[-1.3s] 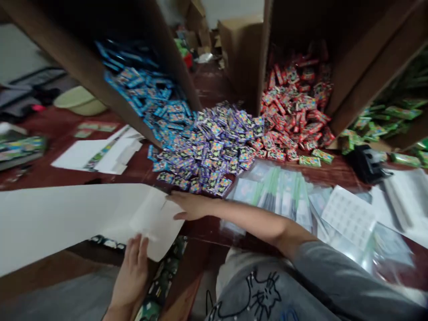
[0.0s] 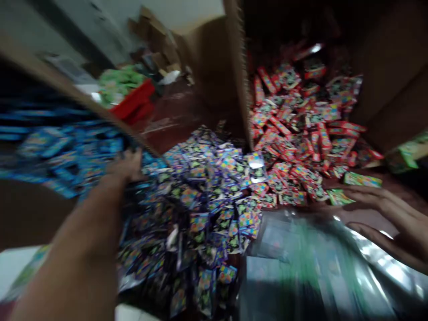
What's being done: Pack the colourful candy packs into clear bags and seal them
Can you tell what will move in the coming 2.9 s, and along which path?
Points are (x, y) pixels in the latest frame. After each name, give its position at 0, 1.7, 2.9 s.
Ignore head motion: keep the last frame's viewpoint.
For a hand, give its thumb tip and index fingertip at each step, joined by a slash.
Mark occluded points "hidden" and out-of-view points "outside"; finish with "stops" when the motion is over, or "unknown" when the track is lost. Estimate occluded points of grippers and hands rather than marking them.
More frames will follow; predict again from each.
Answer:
small handful of blue candy packs: hidden (153, 170) (316, 187)

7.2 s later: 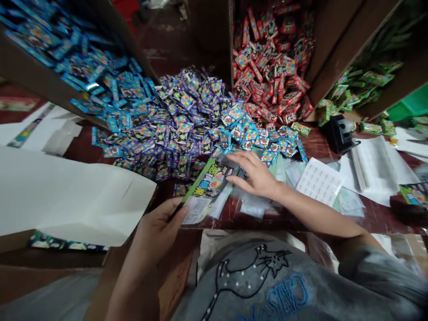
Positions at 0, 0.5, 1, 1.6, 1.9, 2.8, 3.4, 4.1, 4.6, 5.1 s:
clear bag with green and black printed card: (209, 185) (231, 193) (238, 206) (202, 211) (201, 214) (205, 210) (198, 210) (202, 231) (197, 225) (206, 221)
blue candy pack: hidden hidden hidden hidden hidden (245, 167) (245, 167) (233, 174) (224, 178) (224, 175)
purple candy pack: (181, 190) (181, 190) (181, 190) (181, 190) (181, 190) (181, 190) (181, 190) (181, 190) (181, 190) (204, 177)
right hand: (229, 178)/(225, 155) (236, 195)/(240, 180) (242, 205)/(244, 205) (223, 203)/(221, 199) (218, 201)/(214, 198) (217, 205)/(220, 180) (222, 225)/(223, 220) (214, 167)/(226, 151) (228, 187)/(215, 163) (174, 190)/(166, 189)

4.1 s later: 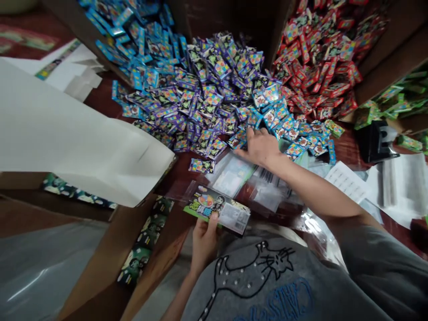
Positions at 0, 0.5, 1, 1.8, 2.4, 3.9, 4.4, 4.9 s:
clear bag with green and black printed card: (215, 210) (210, 202) (222, 200) (228, 188) (228, 188) (264, 206) (280, 205) (279, 206)
blue candy pack: (257, 159) (246, 161) (246, 158) (247, 152) (283, 183) (282, 212) (314, 197) (300, 197)
purple candy pack: (201, 166) (201, 166) (225, 157) (264, 142) (296, 180) (289, 218) (322, 203) (306, 207)
left hand: (214, 212)/(214, 209) (212, 214)/(198, 194) (214, 211)/(232, 203) (248, 165)/(234, 146) (280, 197)/(278, 168) (250, 215)/(261, 192) (268, 188)/(258, 195) (265, 221)/(259, 189)
right hand: (236, 148)/(250, 133) (246, 172)/(237, 144) (194, 162)/(186, 159) (271, 139)/(264, 124) (296, 193)/(304, 165) (282, 222)/(276, 200) (312, 217)/(316, 178) (296, 212)/(297, 188)

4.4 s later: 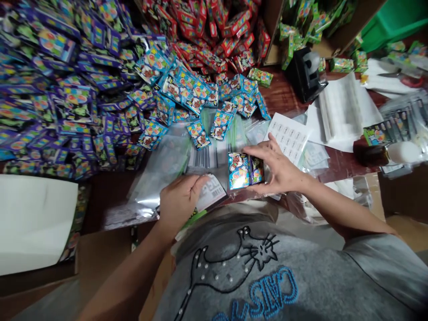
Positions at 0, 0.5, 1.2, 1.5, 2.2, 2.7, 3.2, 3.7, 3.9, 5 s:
clear bag with green and black printed card: (203, 196) (215, 193) (205, 187) (199, 171) (183, 168) (198, 166) (192, 170) (192, 170) (192, 170) (192, 174)
blue candy pack: (239, 170) (239, 173) (233, 174) (230, 157) (240, 163) (240, 163) (245, 164) (244, 193) (246, 191) (220, 166)
purple candy pack: (257, 170) (252, 178) (249, 174) (242, 157) (243, 147) (255, 145) (258, 182) (259, 187) (259, 186) (234, 164)
left hand: (202, 178)/(202, 187) (221, 208)/(204, 179) (208, 198)/(199, 171) (200, 184)/(192, 156) (184, 184)/(177, 156) (195, 180)/(189, 151) (240, 169)/(256, 148) (249, 205)/(245, 173) (249, 203)/(245, 170) (203, 190)/(196, 158)
right hand: (247, 190)/(238, 149) (244, 187)/(233, 164) (241, 188)/(232, 158) (234, 176)/(230, 139) (242, 179)/(237, 148) (258, 151)/(255, 143) (262, 194)/(262, 166) (255, 181)/(260, 167) (259, 201)/(249, 168) (230, 178)/(218, 151)

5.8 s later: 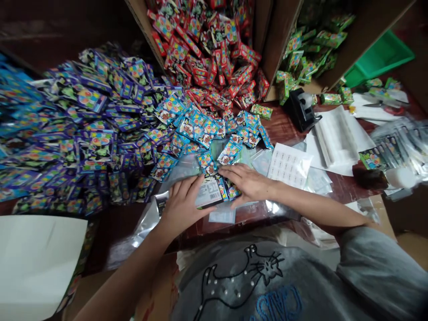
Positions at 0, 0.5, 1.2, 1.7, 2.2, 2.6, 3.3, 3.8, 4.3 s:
clear bag with green and black printed card: (203, 192) (218, 192) (231, 186) (231, 186) (231, 186) (231, 186) (239, 188) (235, 187) (242, 180)
red candy pack: hidden hidden hidden (257, 137) (275, 173) (279, 178) (257, 186) (249, 183) hidden
green candy pack: hidden hidden hidden (297, 100) (294, 173) (289, 180) (269, 188) (256, 184) (256, 170)
left hand: (213, 204)/(205, 175) (220, 205)/(214, 176) (234, 133)/(234, 120) (255, 128)/(259, 124) (272, 184)/(279, 156) (277, 188)/(283, 158) (237, 199)/(239, 174) (234, 199)/(233, 174) (243, 193)/(235, 162)
right hand: (229, 205)/(217, 175) (241, 199)/(224, 176) (286, 124)/(293, 106) (296, 104)/(294, 97) (291, 189)/(290, 154) (281, 191)/(278, 164) (261, 201)/(257, 173) (259, 196)/(250, 172) (261, 187)/(250, 158)

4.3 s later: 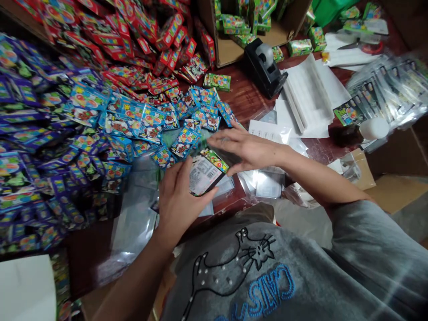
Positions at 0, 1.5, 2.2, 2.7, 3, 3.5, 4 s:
clear bag with green and black printed card: (202, 175) (223, 191) (226, 188) stops
white sticker sheet: (268, 136) (268, 136) (268, 136) (266, 145) (264, 151) (267, 151) (258, 157)
left hand: (212, 185)/(190, 155) (216, 170)/(210, 170) (218, 172)/(218, 168) (216, 162)/(216, 161) (263, 146)/(262, 125) (249, 133)/(244, 128) (242, 133)/(235, 140)
right hand: (224, 177)/(205, 147) (225, 170)/(229, 167) (240, 179)/(234, 169) (263, 143)/(266, 119) (278, 137)/(276, 127) (284, 135)/(281, 137) (292, 128)/(279, 126)

